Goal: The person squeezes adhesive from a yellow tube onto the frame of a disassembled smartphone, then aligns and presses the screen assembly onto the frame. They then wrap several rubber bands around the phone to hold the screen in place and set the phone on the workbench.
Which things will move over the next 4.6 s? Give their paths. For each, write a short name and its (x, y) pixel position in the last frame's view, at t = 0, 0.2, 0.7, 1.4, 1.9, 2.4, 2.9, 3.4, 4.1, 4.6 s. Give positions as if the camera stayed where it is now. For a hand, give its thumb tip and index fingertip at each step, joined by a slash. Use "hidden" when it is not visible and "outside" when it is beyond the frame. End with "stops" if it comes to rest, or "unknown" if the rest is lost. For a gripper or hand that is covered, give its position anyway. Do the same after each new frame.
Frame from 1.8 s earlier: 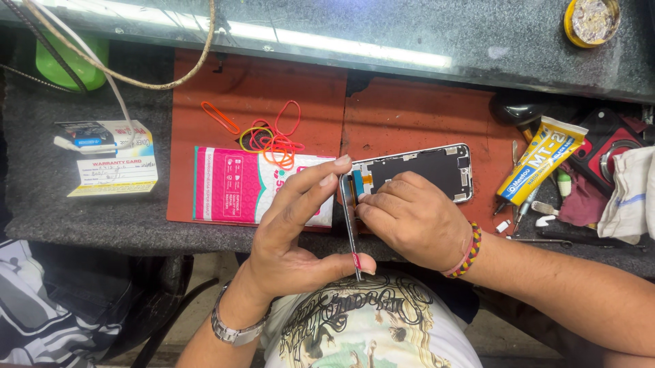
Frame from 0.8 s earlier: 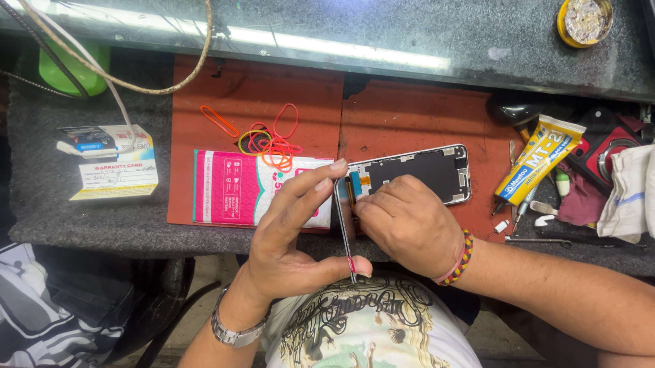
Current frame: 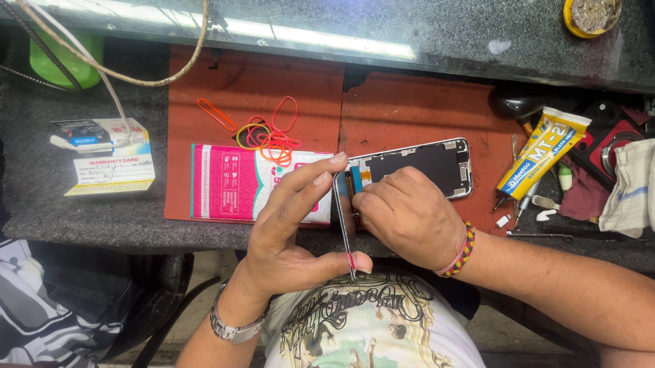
small blue protective film: (355, 179) (355, 179) (356, 183) (356, 175) (355, 174) (355, 173) (355, 173) (356, 173) (355, 174) (355, 159)
right hand: (363, 214)/(360, 201) (363, 216)/(363, 206) (369, 211)/(371, 202) (359, 208)/(362, 196) (359, 212)/(355, 191) (362, 210)/(359, 190) (360, 206)/(365, 195) (359, 211)/(359, 198) (359, 217)/(359, 203) (389, 153)/(394, 142)

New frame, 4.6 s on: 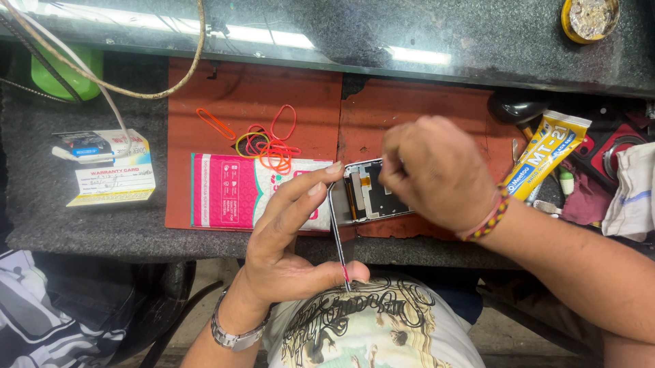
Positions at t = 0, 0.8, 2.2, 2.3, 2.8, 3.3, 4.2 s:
small blue protective film: (354, 166) (352, 139) stops
right hand: (388, 161)/(393, 150) (356, 183)/(344, 162) (354, 187)/(344, 177) (353, 184)/(344, 175) (351, 183)/(347, 174) (358, 191)/(347, 175) (353, 184)/(347, 174)

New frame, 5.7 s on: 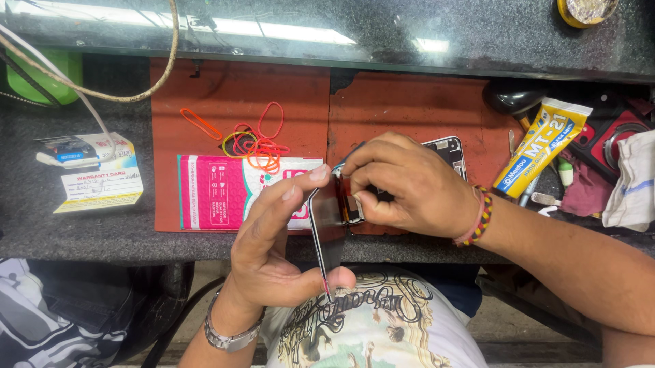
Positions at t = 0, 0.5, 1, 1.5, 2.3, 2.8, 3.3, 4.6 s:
black phone screen with pink SKR print: (326, 231) (327, 232) (332, 231) (338, 233) (363, 228) (430, 207) (425, 181) (402, 180)
white smartphone frame: (401, 181) (401, 181) (401, 181) (401, 181) (401, 181) (416, 201) (427, 181) (404, 182)
left hand: (355, 284)/(298, 188) (354, 281)/(297, 185) (358, 279)/(306, 185) (362, 281)/(314, 184) (391, 275)/(336, 174) (442, 252)/(394, 143) (383, 203)/(378, 122) (342, 188)/(339, 162)
right hand: (360, 197)/(359, 189) (413, 257)/(417, 248) (472, 324)/(465, 324) (486, 244)/(485, 235) (496, 327)/(497, 276) (464, 257)/(431, 149) (486, 211)/(455, 137) (453, 201)/(433, 154)

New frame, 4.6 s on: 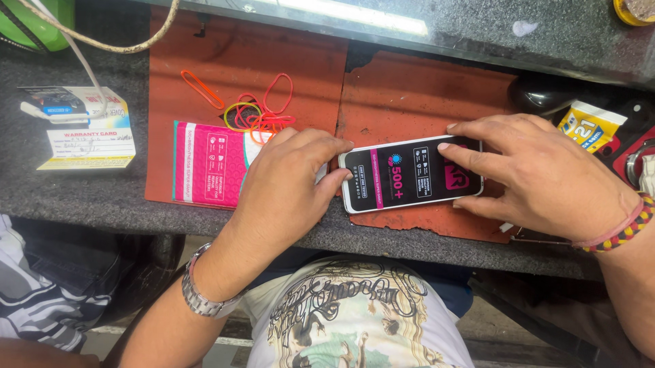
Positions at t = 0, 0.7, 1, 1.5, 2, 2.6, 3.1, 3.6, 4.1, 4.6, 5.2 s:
black phone screen with pink SKR print: (411, 174) (409, 174) (410, 174) (418, 188) (410, 196) (404, 243) (387, 250) (369, 242) (363, 243) (338, 227) (382, 265)
white smartphone frame: (411, 176) (409, 176) (410, 176) (417, 184) (407, 190) (401, 235) (388, 239) (368, 234) (362, 235) (340, 221) (380, 256)
left hand: (347, 175)/(347, 147) (347, 175)/(348, 150) (347, 175)/(349, 148) (366, 192)/(367, 145) (361, 204)/(364, 186) (351, 265)/(362, 242) (373, 273)/(378, 246) (383, 261)/(387, 232) (380, 261)/(382, 233) (334, 235)/(327, 198) (332, 277)/(345, 243)
right hand: (462, 201)/(447, 149) (457, 207)/(445, 154) (452, 189)/(448, 152) (450, 203)/(449, 151) (470, 191)/(467, 156) (464, 250)/(466, 213) (399, 276)/(410, 230) (396, 260)/(432, 244) (412, 246)/(462, 215) (445, 268)/(432, 232) (449, 261)/(454, 227)

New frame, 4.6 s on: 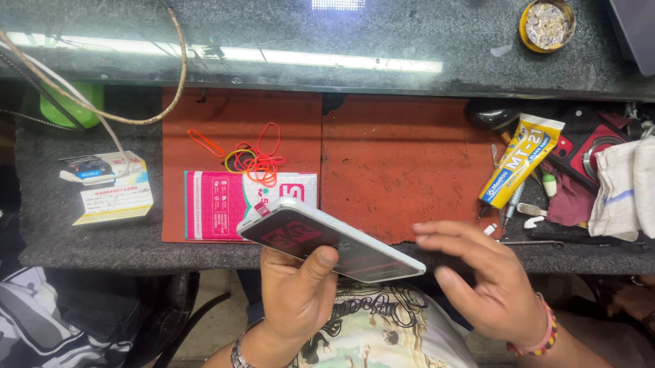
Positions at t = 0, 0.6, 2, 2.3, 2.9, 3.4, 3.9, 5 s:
black phone screen with pink SKR print: (330, 245) (376, 278) (388, 280) (385, 283) (390, 287) (383, 287) (355, 285) (356, 289)
white smartphone frame: (333, 241) (375, 271) (386, 275) (383, 279) (387, 283) (385, 280) (355, 281) (356, 287)
left hand: (327, 253)/(317, 222) (332, 294)/(342, 262) (370, 299)/(374, 271) (377, 301)/(382, 275) (379, 305)/(385, 278) (384, 297)/(387, 272) (365, 289)/(366, 271) (369, 286)/(376, 262)
right hand: (434, 274)/(417, 243) (435, 267)/(434, 235) (458, 274)/(442, 257) (437, 269)/(416, 242) (434, 244)/(406, 259) (399, 288)/(393, 254) (387, 275)/(368, 243) outside

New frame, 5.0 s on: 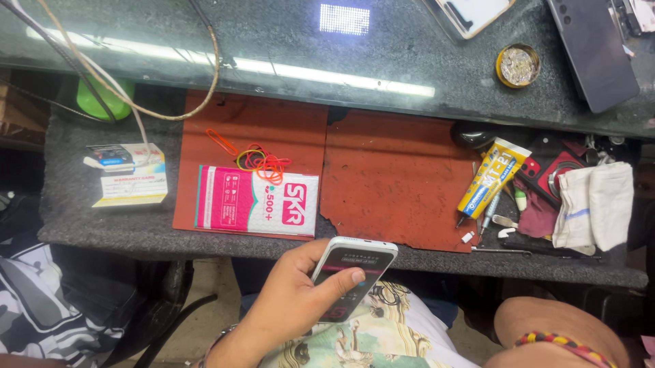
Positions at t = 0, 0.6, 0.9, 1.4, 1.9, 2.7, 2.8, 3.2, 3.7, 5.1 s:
black phone screen with pink SKR print: (346, 281) (347, 274) (373, 276) (328, 258) (340, 239) (384, 279) (384, 280) (326, 229) (331, 262) (303, 280)
white smartphone frame: (346, 279) (347, 272) (373, 273) (328, 258) (340, 239) (386, 271) (386, 274) (324, 225) (331, 258) (296, 280)
pink-red rubber band: hidden hidden (401, 254) (372, 245) (402, 205) (394, 266) (393, 268) (316, 216) (329, 287) (299, 335)
left hand: (358, 277)/(365, 259) (355, 272)/(359, 260) (377, 285)/(376, 271) (341, 250)/(350, 237) (337, 207)/(347, 197) (386, 290)/(374, 274) (387, 292)/(375, 277) (330, 228)/(325, 207) (335, 268)/(338, 254) (286, 248)/(319, 240)
right hand: outside outside/(577, 344) (400, 307)/(375, 232) (442, 256)/(420, 268) (543, 221)/(560, 221) (402, 279)/(406, 269) (403, 282)/(406, 268) (363, 256)/(348, 237) (327, 255)/(316, 228) outside/(505, 367)

